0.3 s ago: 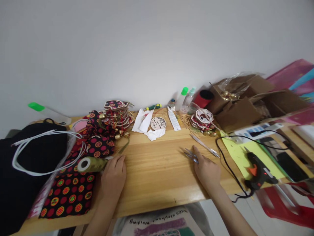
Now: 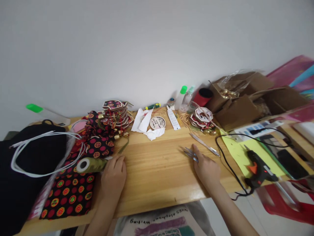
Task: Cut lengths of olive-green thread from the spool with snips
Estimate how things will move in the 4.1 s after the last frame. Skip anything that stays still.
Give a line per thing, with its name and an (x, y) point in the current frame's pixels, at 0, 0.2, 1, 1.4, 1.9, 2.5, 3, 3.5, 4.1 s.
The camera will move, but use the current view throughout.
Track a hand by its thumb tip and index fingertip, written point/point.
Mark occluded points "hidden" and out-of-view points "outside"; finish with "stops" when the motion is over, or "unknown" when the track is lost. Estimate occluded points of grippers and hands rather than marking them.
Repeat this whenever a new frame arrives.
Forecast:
thread snips with blue handle: (190, 154) (190, 154) (191, 155) (194, 157) (151, 166) (138, 169) (136, 169) (136, 168) (133, 166)
right hand: (198, 158)/(195, 148) (198, 158)/(195, 147) (198, 158)/(195, 147) (196, 158)/(195, 151) (155, 172)/(151, 174) (138, 160)/(133, 172) (135, 161)/(133, 170) (136, 161)/(132, 170) (133, 161)/(133, 170)

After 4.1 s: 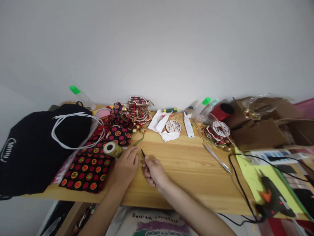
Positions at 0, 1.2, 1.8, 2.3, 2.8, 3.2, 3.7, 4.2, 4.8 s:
thread snips with blue handle: (146, 161) (146, 161) (145, 159) (145, 158) (145, 158) (145, 160) (151, 164) (157, 164) (167, 167)
left hand: (134, 154)/(139, 149) (135, 154)/(139, 150) (135, 154)/(139, 150) (134, 154)/(139, 150) (134, 154)/(139, 150) (135, 153)/(138, 150) (136, 156)/(133, 151) (138, 160)/(134, 154) (135, 162)/(133, 155)
right hand: (146, 156)/(145, 165) (145, 154)/(145, 166) (146, 157)/(146, 166) (145, 155)/(146, 166) (145, 155)/(145, 166) (144, 153)/(145, 165) (150, 162)/(151, 168) (149, 163)/(142, 168) (156, 169)/(158, 174)

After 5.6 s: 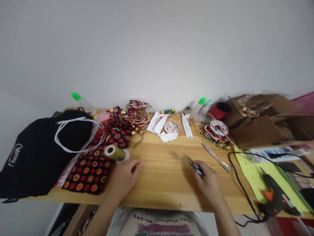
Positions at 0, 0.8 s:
thread snips with blue handle: (196, 168) (206, 172)
left hand: (142, 164)/(140, 169) (111, 148)/(109, 157)
right hand: (196, 170)/(192, 165) (205, 172)/(200, 167)

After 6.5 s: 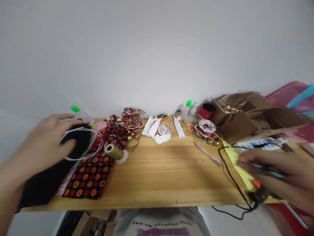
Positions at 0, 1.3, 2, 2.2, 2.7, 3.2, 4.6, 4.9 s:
thread snips with blue handle: (269, 170) (172, 178) (172, 179) (173, 179) (175, 182) (170, 187) (173, 184) (173, 184)
olive-green thread spool: (115, 152) (115, 152) (115, 152) (115, 152) (115, 152) (114, 151) (123, 173) (121, 175)
left hand: (88, 136)/(91, 123) (163, 182)/(159, 189) (162, 185)/(164, 189) (162, 187)/(164, 191) (143, 183)/(141, 185) (122, 153)/(117, 151) (121, 157)/(133, 163) (119, 157)/(134, 165)
right hand: (224, 167)/(221, 164) (163, 185)/(165, 189) (162, 185)/(161, 188) (161, 187)/(163, 191) (165, 188)/(168, 193) (164, 196)/(167, 197) (164, 195)/(170, 196) (164, 194)/(169, 197)

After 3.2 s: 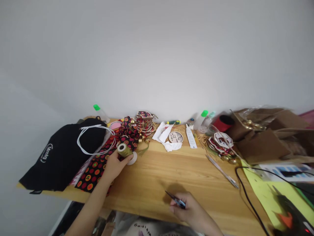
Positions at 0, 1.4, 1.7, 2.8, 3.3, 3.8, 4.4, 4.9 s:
thread snips with blue handle: (177, 201) (181, 199) (181, 199) (180, 199) (180, 201) (182, 204) (185, 202) (186, 200)
olive-green thread spool: (126, 152) (137, 178) (136, 179) (124, 167) (92, 154) (67, 145) (123, 153) (123, 154)
left hand: (132, 156)/(128, 152) (137, 161)/(145, 169) (135, 161)/(146, 171) (117, 151)/(134, 163) unknown
right hand: (170, 210)/(173, 212) (171, 208)/(176, 211) (171, 208)/(176, 212) (172, 210)/(176, 211) (173, 212)/(178, 213) (173, 216)/(180, 216) (177, 214)/(181, 214) (178, 212)/(182, 214)

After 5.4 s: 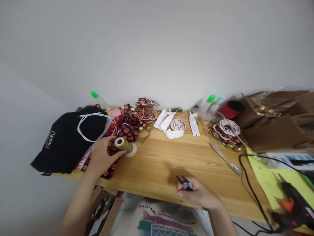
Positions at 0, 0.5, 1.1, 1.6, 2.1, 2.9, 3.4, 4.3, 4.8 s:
thread snips with blue handle: (185, 184) (185, 152) (186, 145) (191, 143) (187, 145) (188, 146) (220, 158) (226, 158) (224, 157)
left hand: (124, 150)/(116, 140) (168, 150)/(171, 152) (172, 144)/(168, 153) (166, 139)/(163, 147) (170, 143)/(165, 151) (167, 138)/(166, 145) (148, 148)/(147, 150) (144, 148)/(143, 148) (143, 148)/(142, 148)
right hand: (176, 194)/(180, 195) (172, 155)/(175, 161) (176, 145)/(177, 151) (180, 142)/(179, 144) (176, 146)/(174, 148) (178, 145)/(178, 149) (210, 158)/(209, 160) (219, 160)/(219, 163) (218, 159)/(218, 162)

